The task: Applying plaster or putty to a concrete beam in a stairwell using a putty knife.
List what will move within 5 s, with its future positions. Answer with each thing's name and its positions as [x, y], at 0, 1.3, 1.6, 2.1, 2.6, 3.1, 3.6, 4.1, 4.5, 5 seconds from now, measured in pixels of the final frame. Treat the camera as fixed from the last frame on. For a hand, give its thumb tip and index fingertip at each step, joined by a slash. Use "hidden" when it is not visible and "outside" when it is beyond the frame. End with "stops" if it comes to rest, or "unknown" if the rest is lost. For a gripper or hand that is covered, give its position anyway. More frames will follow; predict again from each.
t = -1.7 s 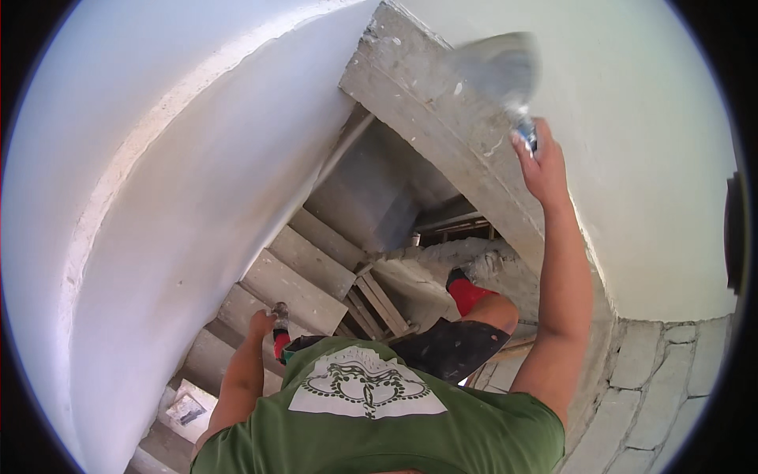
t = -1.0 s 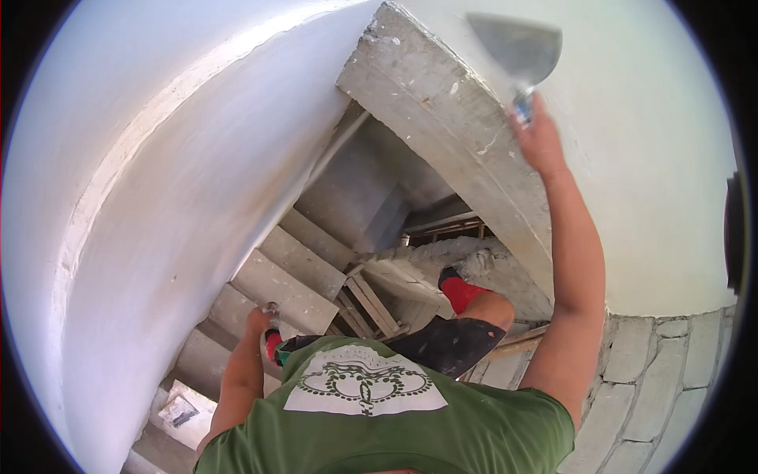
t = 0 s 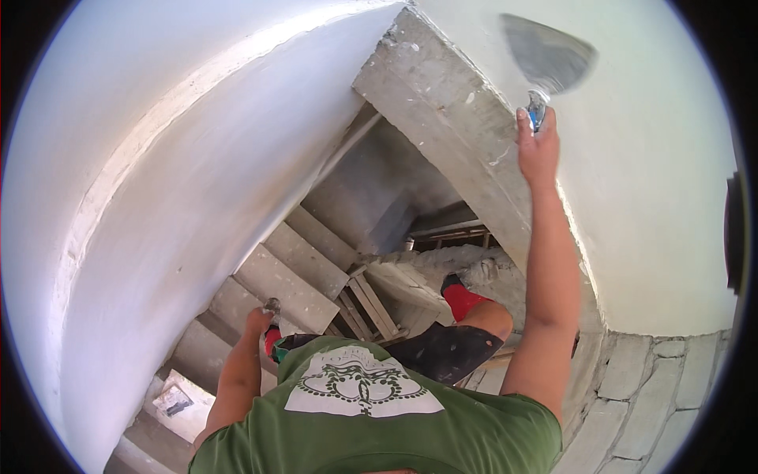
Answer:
wide metal putty knife with blue handle: [545, 73] [538, 75] [526, 74] [444, 143] [467, 81] [434, 89] [445, 97] [465, 69] [450, 104] [513, 99]
left hand: [272, 311]/[263, 314] [267, 309]/[258, 311] [267, 312]/[260, 313] [262, 313]/[252, 312] [265, 311]/[257, 313] [261, 314]/[252, 316] stops
right hand: [509, 124]/[521, 117] [504, 124]/[519, 112] [498, 130]/[512, 122] [477, 160]/[485, 144] [483, 116]/[501, 107] [452, 132]/[462, 118] [461, 126]/[477, 118] [456, 125]/[474, 114] [461, 141]/[473, 128] [496, 138]/[510, 137]

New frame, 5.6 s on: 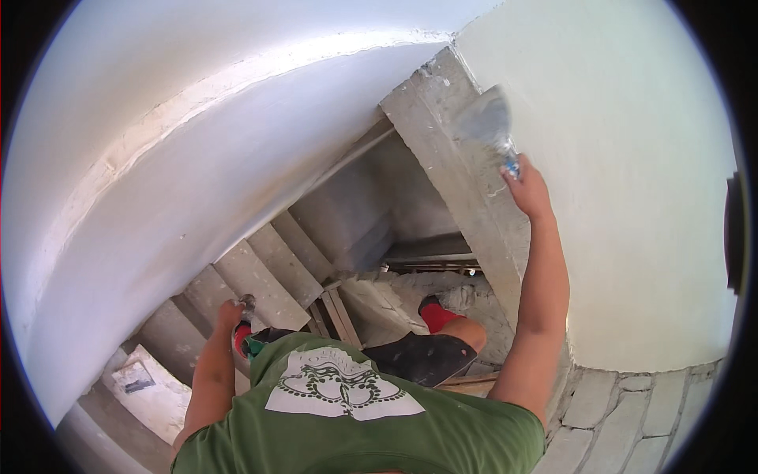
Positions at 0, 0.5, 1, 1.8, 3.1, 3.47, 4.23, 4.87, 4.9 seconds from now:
wide metal putty knife with blue handle: [491, 130] [494, 127] [491, 124] [483, 144] [500, 167] [501, 173] [519, 176] [423, 225] [424, 225]
left hand: [244, 306]/[235, 307] [236, 306]/[227, 306] [238, 302]/[229, 302] [237, 298]/[228, 300] [244, 301]/[235, 301] [235, 300]/[226, 301] [253, 303]/[247, 304] [249, 275]/[237, 262] [260, 264]/[249, 249]
right hand: [503, 168]/[516, 162] [500, 171]/[513, 164] [499, 168]/[513, 161] [498, 172]/[513, 168] [516, 195]/[530, 188] [511, 213]/[522, 204] [517, 217]/[529, 203] [436, 260]/[445, 259] [435, 261]/[444, 259]

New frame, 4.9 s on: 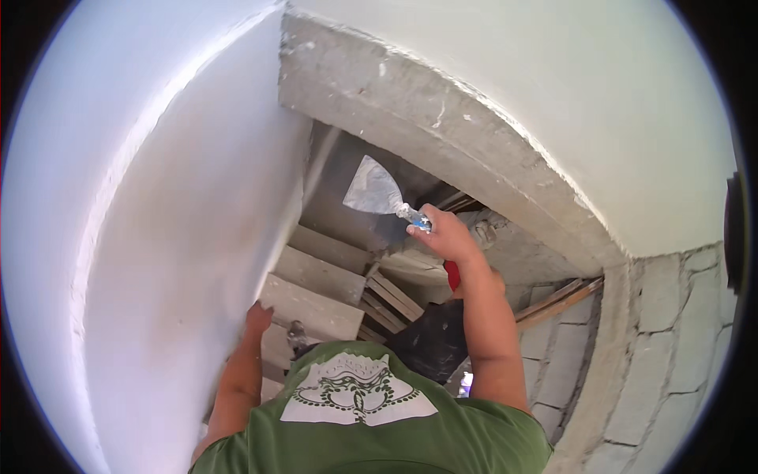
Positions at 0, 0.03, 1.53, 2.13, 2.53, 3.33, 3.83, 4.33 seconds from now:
wide metal putty knife with blue handle: [384, 197] [385, 197] [472, 44] [432, 125] [468, 62] [494, 72] [462, 86] [459, 97]
left hand: [271, 311]/[257, 305] [274, 298]/[260, 290] [272, 326]/[261, 327] [285, 339]/[274, 339] [273, 325]/[264, 327] [276, 336]/[267, 338] [283, 320]/[276, 320] [279, 331]/[271, 333]
right hand: [414, 227]/[427, 220] [413, 229]/[425, 220] [478, 110]/[490, 106] [476, 154]/[485, 137] [493, 114]/[505, 106] [494, 122]/[505, 110] [493, 125]/[503, 115] [491, 133]/[502, 120]

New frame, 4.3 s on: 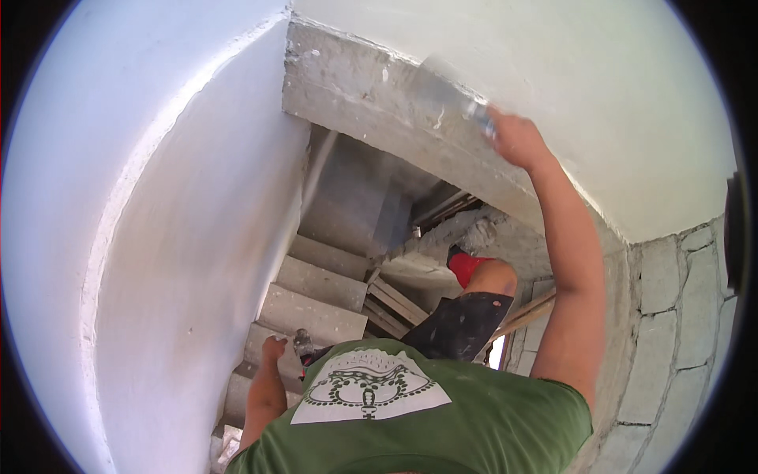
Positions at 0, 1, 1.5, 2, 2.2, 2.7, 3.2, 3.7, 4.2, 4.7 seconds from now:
wide metal putty knife with blue handle: [452, 97] [441, 112] [442, 75] [467, 127] [509, 72] [459, 107] [466, 128] [489, 83] [510, 81] [490, 97]
right hand: [484, 128]/[493, 115] [472, 118]/[483, 105] [474, 128]/[482, 115] [496, 144]/[505, 129] [494, 133]/[505, 118] [487, 147]/[494, 130] [495, 136]/[505, 122] [495, 137]/[505, 120] [500, 140]/[509, 119] [497, 151]/[506, 137]

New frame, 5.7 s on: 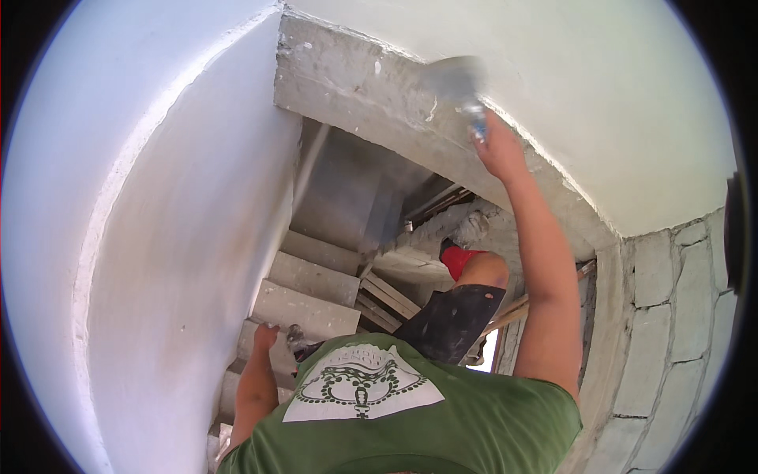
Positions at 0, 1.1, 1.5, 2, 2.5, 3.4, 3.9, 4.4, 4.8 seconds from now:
wide metal putty knife with blue handle: [461, 90] [441, 48] [424, 101] [442, 74] [425, 116] [518, 104] [441, 149] [390, 145] [411, 96]
left hand: [279, 327]/[269, 327] [277, 333]/[272, 336] [279, 338]/[272, 341] [274, 332]/[267, 334] [279, 329]/[273, 333] [275, 318]/[270, 320] [322, 289]/[315, 280] [395, 185]/[394, 179] [386, 95]/[384, 78]
right hand: [477, 139]/[486, 124] [450, 112]/[461, 96] [453, 126]/[461, 113] [454, 123]/[462, 110] [455, 143]/[458, 129] [517, 152]/[524, 140] [445, 190]/[460, 177] [396, 248]/[417, 210] [398, 272]/[402, 236]

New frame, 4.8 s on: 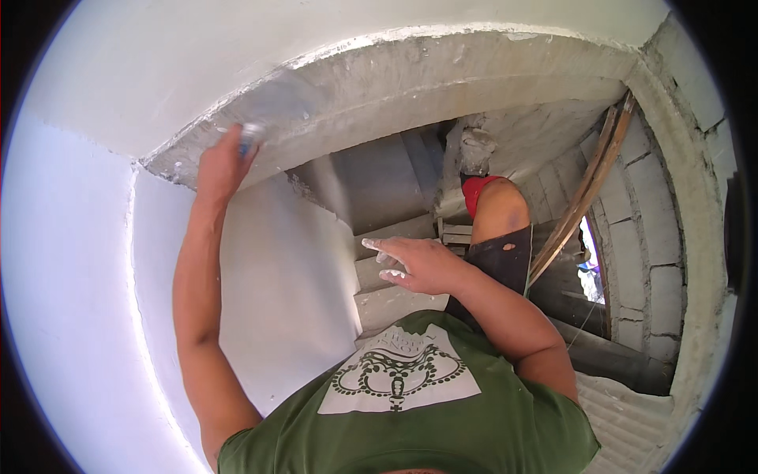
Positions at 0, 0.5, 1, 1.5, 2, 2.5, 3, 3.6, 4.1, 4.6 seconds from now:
wide metal putty knife with blue handle: [272, 115] [224, 104] [262, 111] [296, 122] [240, 103] [281, 107] [298, 102] [264, 55] [261, 46] [309, 86]
left hand: [250, 140]/[237, 130] [238, 139]/[223, 134] [242, 144]/[231, 131] [258, 152]/[251, 140] [254, 145]/[245, 133] [251, 139]/[241, 120] [260, 127]/[250, 117] [269, 96]/[252, 90] [274, 93]/[261, 81] [287, 122]/[277, 111]
right hand: [386, 277]/[368, 241] [384, 287]/[372, 261] [361, 308]/[342, 289] [348, 328]/[333, 314] [352, 318]/[337, 303] [352, 312]/[338, 297] [354, 309]/[337, 296] [352, 308]/[341, 294] [357, 298]/[346, 287] [356, 309]/[342, 296]

